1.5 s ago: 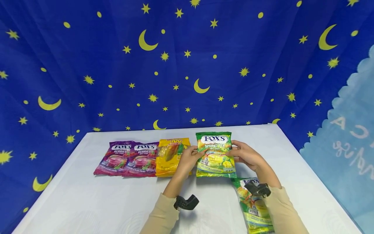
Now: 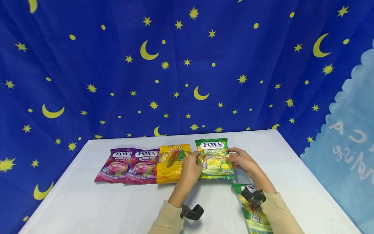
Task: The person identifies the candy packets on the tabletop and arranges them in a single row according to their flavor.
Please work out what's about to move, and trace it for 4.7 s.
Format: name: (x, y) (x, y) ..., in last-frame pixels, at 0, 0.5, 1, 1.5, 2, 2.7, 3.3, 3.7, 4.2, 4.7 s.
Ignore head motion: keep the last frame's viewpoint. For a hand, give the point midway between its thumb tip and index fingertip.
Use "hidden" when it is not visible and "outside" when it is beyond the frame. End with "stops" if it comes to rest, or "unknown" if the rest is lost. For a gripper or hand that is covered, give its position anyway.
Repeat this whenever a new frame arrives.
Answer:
green Fox's Spring Tea candy packet: (255, 211) (255, 211) (255, 211) (255, 211) (255, 211) (255, 211) (261, 209) (259, 209) (253, 209) (240, 207)
left hand: (199, 158) (197, 159) (195, 161) (203, 162) (224, 190) (233, 199) (240, 205) (238, 204) (236, 203) (224, 201)
right hand: (225, 155) (222, 157) (220, 159) (219, 160) (220, 161) (248, 174) (272, 198) (268, 200) (265, 203) (250, 198)

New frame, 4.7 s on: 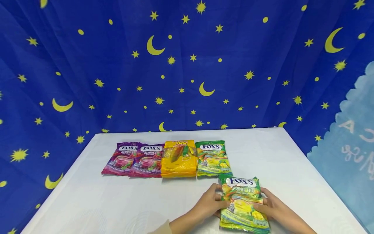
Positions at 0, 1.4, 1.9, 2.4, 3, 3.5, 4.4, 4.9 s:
green Fox's Spring Tea candy packet: (243, 204) (222, 190) (220, 190) (224, 189) (238, 171) (240, 157) stops
left hand: (227, 197) (208, 183) (207, 183) (210, 181) (223, 169) (226, 156) (229, 157) (229, 159)
right hand: (253, 195) (232, 181) (231, 183) (234, 181) (247, 166) (250, 154) (253, 152) (254, 153)

